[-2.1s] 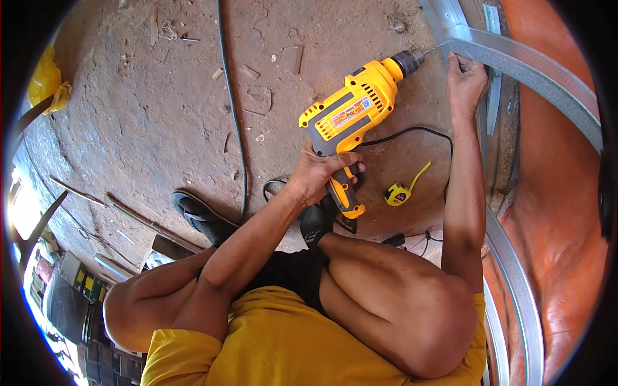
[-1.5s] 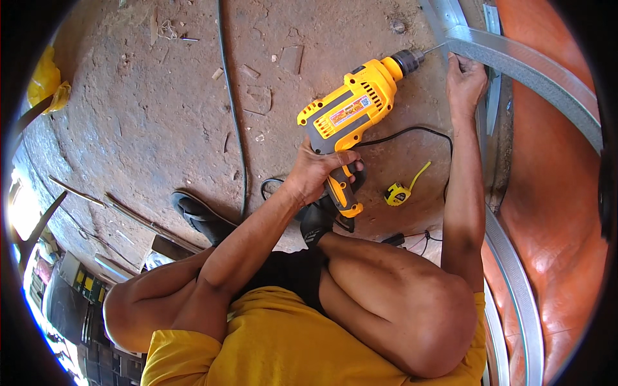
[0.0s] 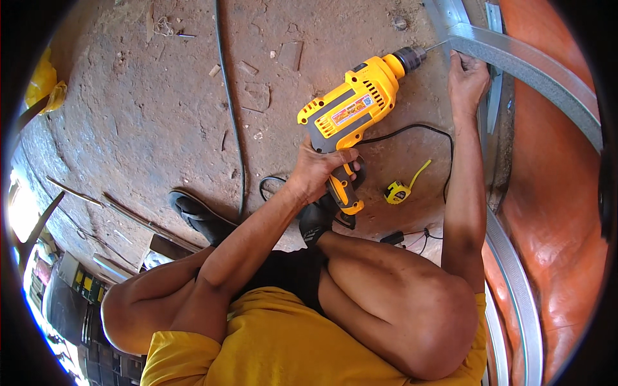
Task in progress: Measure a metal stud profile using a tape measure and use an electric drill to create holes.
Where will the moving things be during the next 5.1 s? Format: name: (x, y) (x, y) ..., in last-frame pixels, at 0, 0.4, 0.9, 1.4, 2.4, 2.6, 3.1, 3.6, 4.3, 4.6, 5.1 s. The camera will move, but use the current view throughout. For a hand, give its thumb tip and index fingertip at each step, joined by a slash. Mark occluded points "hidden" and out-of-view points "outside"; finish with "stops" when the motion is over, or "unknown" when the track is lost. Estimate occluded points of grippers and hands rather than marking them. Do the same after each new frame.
yellow electric drill: (351, 108) (353, 107) (351, 108) (354, 109) (354, 109) (352, 109) (351, 109) (351, 108) (348, 106) (352, 108) (320, 108)
left hand: (356, 155)/(352, 137) (356, 154)/(352, 137) (356, 154)/(353, 136) (359, 154)/(355, 137) (359, 156)/(355, 138) (359, 155)/(354, 136) (357, 154)/(352, 136) (357, 154)/(353, 136) (356, 152)/(350, 135) (358, 156)/(350, 136) (325, 170)/(320, 141)

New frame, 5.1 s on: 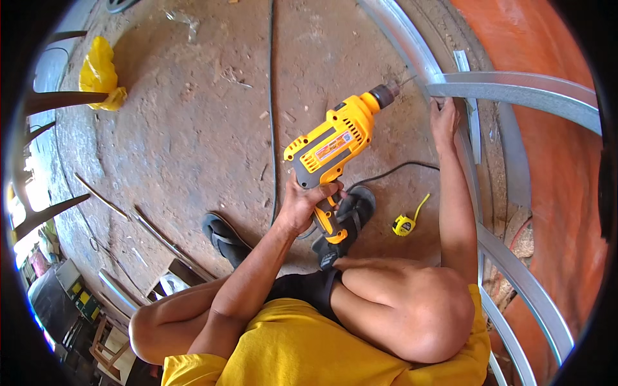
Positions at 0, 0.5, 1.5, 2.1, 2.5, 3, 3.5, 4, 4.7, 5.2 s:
yellow electric drill: (333, 145) (312, 148) (357, 147) (355, 147) (357, 152) (359, 157) stops
left hand: (338, 187)/(334, 169) (326, 188)/(325, 173) (354, 182)/(352, 169) (357, 183)/(354, 170) (361, 186)/(358, 174) (362, 187)/(357, 178) (364, 185)/(359, 173) (365, 190)/(359, 177) (363, 189)/(357, 176) (363, 186)/(354, 175)
right hand: (432, 98)/(437, 96) (435, 93)/(445, 88) (456, 84)/(451, 82) (456, 84)/(453, 81) (456, 85)/(456, 82) (454, 82)/(460, 85) (450, 84)/(458, 85) stops

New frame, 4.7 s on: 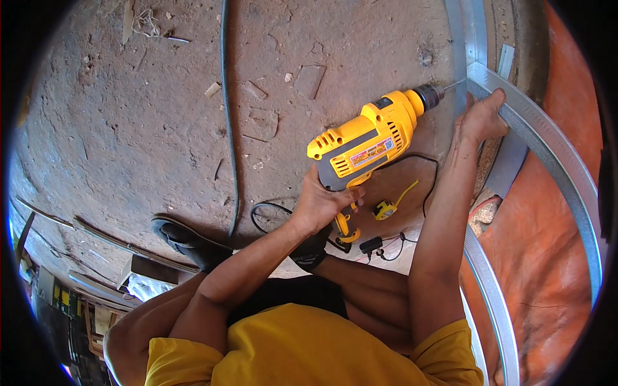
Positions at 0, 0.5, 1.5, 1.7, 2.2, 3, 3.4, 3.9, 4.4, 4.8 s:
yellow electric drill: (365, 146) (367, 144) (366, 145) (368, 145) (367, 144) (368, 145) (371, 145) (386, 141) (336, 132) (107, 143)
left hand: (363, 189)/(353, 167) (363, 188)/(351, 165) (366, 189)/(362, 169) (368, 189)/(362, 170) (368, 190)/(363, 171) (368, 189)/(363, 171) (372, 190)/(363, 172) (390, 192)/(375, 165) (343, 207)/(334, 181) (168, 156)/(174, 129)
right hand: (498, 89)/(504, 88) (498, 89)/(503, 87) (497, 87)/(504, 87) (499, 87)/(505, 86) (499, 87)/(505, 86) (498, 87)/(505, 84) (497, 88)/(503, 84) (498, 93)/(501, 90) (491, 86)/(493, 89) (478, 79)/(484, 81)

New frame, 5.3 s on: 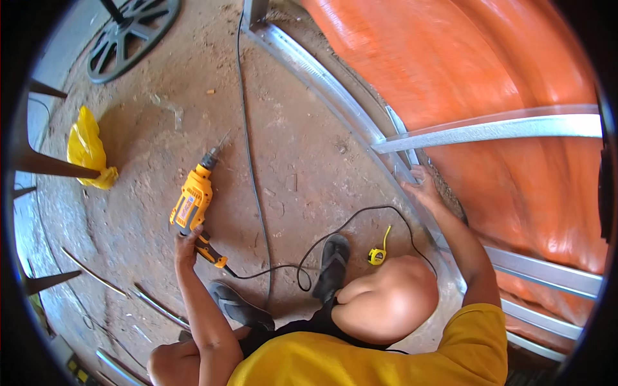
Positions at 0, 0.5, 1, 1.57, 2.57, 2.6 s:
yellow electric drill: (193, 203) (380, 222) stops
left hand: (201, 227)/(198, 223) (175, 222)/(155, 215) (420, 167)/(419, 108) (463, 148)/(460, 117) (467, 139)/(471, 128) (464, 137)/(465, 123)
right hand: (402, 181)/(413, 164) (392, 152)/(398, 141) (392, 135)/(395, 132) (393, 132)/(393, 127) (372, 152)/(373, 147) (373, 152)/(374, 148)

